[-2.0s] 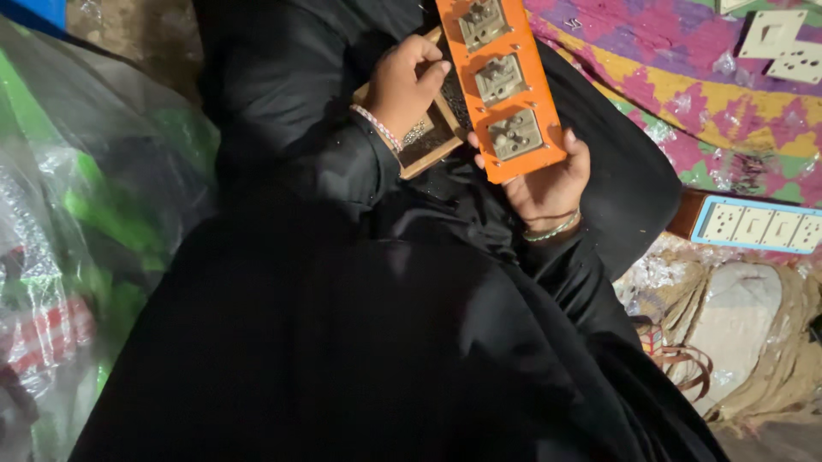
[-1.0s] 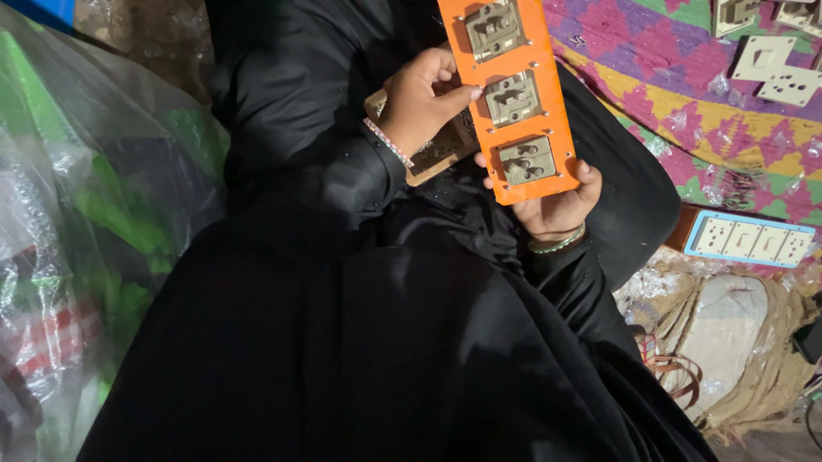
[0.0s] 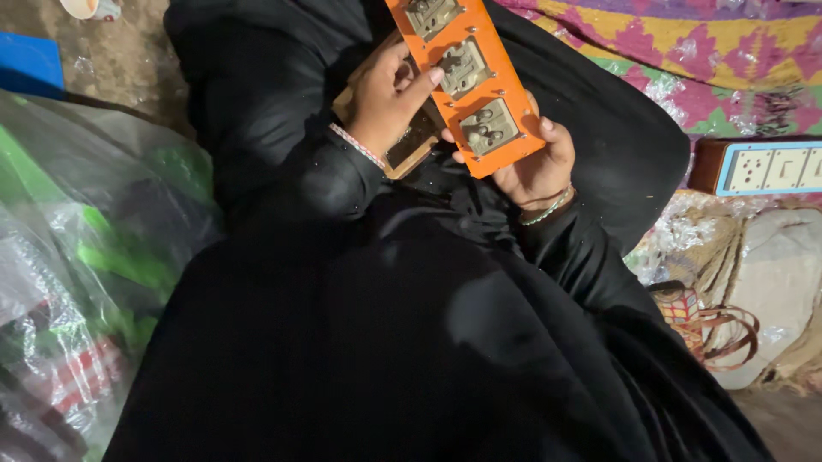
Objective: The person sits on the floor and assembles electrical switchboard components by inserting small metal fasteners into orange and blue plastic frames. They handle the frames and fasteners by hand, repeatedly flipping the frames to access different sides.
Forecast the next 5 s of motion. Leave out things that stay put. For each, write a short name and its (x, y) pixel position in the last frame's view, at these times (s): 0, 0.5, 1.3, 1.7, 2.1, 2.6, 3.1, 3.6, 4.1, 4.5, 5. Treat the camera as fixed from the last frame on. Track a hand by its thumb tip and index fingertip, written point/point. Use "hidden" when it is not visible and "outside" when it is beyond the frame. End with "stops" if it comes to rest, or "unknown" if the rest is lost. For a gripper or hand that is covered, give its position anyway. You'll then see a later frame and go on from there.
orange switchboard panel: (448, 41) (451, 41) (446, 48) (446, 47) (449, 53) (452, 41) (445, 33) (397, 24) (398, 57) (463, 8) (455, 2)
left hand: (437, 74)/(426, 50) (482, 126)/(476, 84) (484, 127)/(483, 111) (508, 140)/(495, 117) (499, 139)/(501, 108) (466, 148)/(487, 102) (404, 69)/(393, 29) (390, 70)/(396, 43) (393, 131)/(411, 62) (396, 80)/(394, 52) (439, 76)/(434, 62)
right hand: (544, 123)/(489, 78) (536, 126)/(506, 96) (528, 121)/(497, 96) (528, 112)/(497, 90) (538, 108)/(495, 83) (541, 109)/(498, 76) (551, 121)/(477, 79) (480, 184)/(473, 132) (409, 182)/(457, 71) (449, 129)/(525, 49) (450, 129)/(519, 50)

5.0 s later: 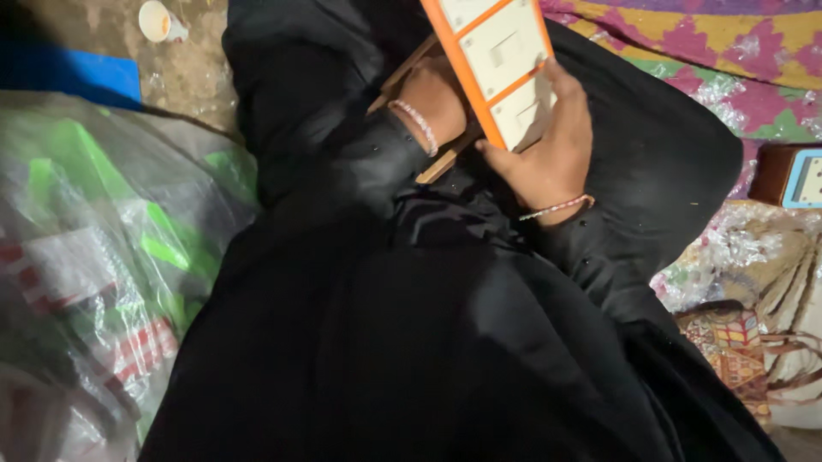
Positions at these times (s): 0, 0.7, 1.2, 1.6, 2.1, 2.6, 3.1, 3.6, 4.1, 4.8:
orange switchboard panel: (484, 23) (464, 35) (459, 40) (470, 107) (472, 103) (480, 108) (487, 99) (483, 95) (534, 85) (529, 79)
left hand: (476, 91)/(471, 77) (474, 87)/(472, 69) (363, 33)/(367, 21) (458, 63)/(457, 59) (489, 90)/(484, 90) (476, 113)/(483, 90) (448, 121)/(438, 122) (468, 118)/(463, 113) (414, 108)/(412, 108) (429, 139)/(424, 141)
right hand: (485, 143)/(550, 63) (481, 154)/(523, 82) (481, 155)/(517, 92) (476, 161)/(499, 105) (474, 164)/(497, 108) (471, 165)/(497, 112) (474, 152)/(524, 92) (465, 156)/(514, 72) (560, 113)/(516, 95) (555, 116)/(521, 91)

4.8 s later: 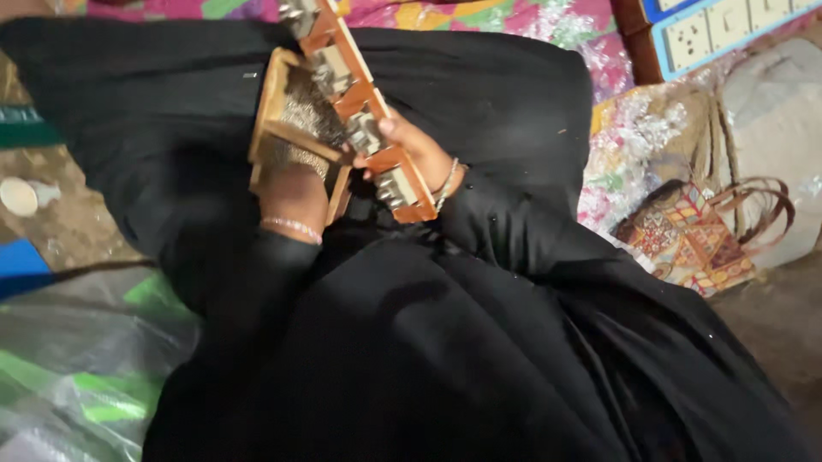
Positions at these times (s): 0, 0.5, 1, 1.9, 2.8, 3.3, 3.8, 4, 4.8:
orange switchboard panel: (349, 98) (350, 98) (337, 117) (330, 121) (325, 122) (325, 121) (326, 121) stops
left hand: (310, 179)/(307, 183) (301, 186)/(299, 179) (290, 154)/(288, 157) (301, 148)/(293, 136) (295, 140)/(299, 132) (283, 138)/(283, 129) (281, 136)/(276, 135) (300, 139)/(280, 140) (288, 141)/(274, 143)
right hand: (386, 121)/(353, 108) (385, 121)/(353, 115) (388, 123)/(328, 135) (391, 122)/(330, 144) (385, 124)/(322, 149) (384, 124)/(323, 148) (385, 124)/(322, 150) stops

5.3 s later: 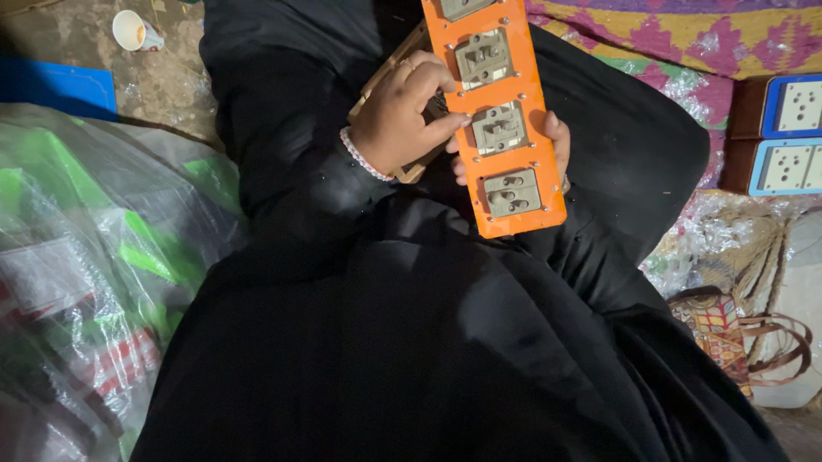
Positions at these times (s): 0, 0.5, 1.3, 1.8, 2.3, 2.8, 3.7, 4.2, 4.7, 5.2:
orange switchboard panel: (492, 94) (470, 106) (469, 112) (472, 98) (468, 82) (475, 98) (493, 101) stops
left hand: (466, 117)/(446, 89) (450, 70)/(442, 55) (457, 67)/(449, 50) (451, 58)/(449, 34) (428, 52)/(426, 45) (450, 70)/(448, 60) (491, 60)/(482, 52) (490, 52)/(479, 51) (486, 70)/(474, 53) (484, 57)/(476, 56)
right hand: (556, 111)/(470, 126) (525, 131)/(454, 129) (492, 152)/(457, 111) (460, 156)/(470, 89) (445, 149)/(494, 57) (443, 119)/(474, 55) (503, 112)/(506, 45) (501, 112)/(502, 51) (497, 114)/(501, 50) (493, 117)/(499, 54)

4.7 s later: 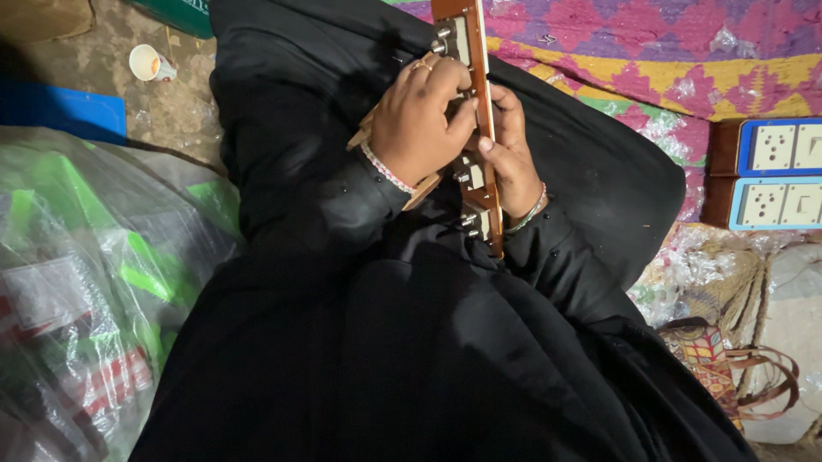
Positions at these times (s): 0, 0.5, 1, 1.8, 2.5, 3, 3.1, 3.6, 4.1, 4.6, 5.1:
left hand: (470, 102)/(459, 87) (468, 91)/(461, 90) (391, 172)/(385, 171) (397, 175)/(392, 175) (425, 122)/(421, 128) (471, 85)/(475, 80) (472, 85)/(475, 81) (474, 81)/(471, 78) (474, 83)/(470, 82) (474, 98)/(481, 87) (461, 99)/(481, 94)

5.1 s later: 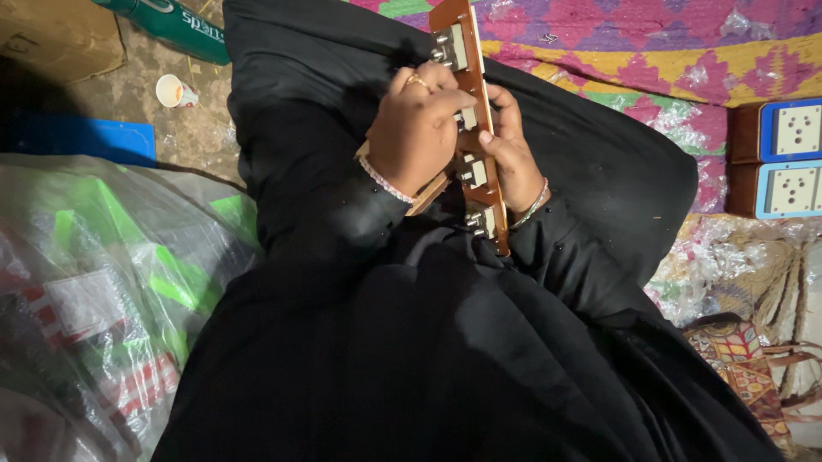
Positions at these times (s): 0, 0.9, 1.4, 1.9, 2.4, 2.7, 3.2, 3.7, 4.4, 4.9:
orange switchboard panel: (474, 135) (474, 137) (484, 141) (646, 91) (706, 184) (730, 222) (700, 209) (625, 210) hidden hidden
wooden fastener tray: (426, 146) (426, 146) (426, 146) (460, 140) (443, 131) (425, 114) (426, 109) (412, 113) (416, 105) (429, 96)
left hand: (450, 103)/(468, 97) (456, 123)/(468, 103) (450, 134)/(474, 114) (421, 175)/(416, 145) (411, 151)/(385, 111) (388, 121)/(381, 112) (393, 120)/(382, 110) (386, 123)/(378, 118) (384, 118)/(373, 110) (382, 105)/(372, 103)
right hand: (480, 133)/(480, 86) (477, 138)/(477, 89) (476, 142)/(475, 87) (637, 123)/(653, 75) (801, 221)/outside (707, 227)/(752, 209) (678, 208)/(712, 187) (601, 215)/(606, 200) (592, 209)/(601, 191) (655, 174)/(657, 159)

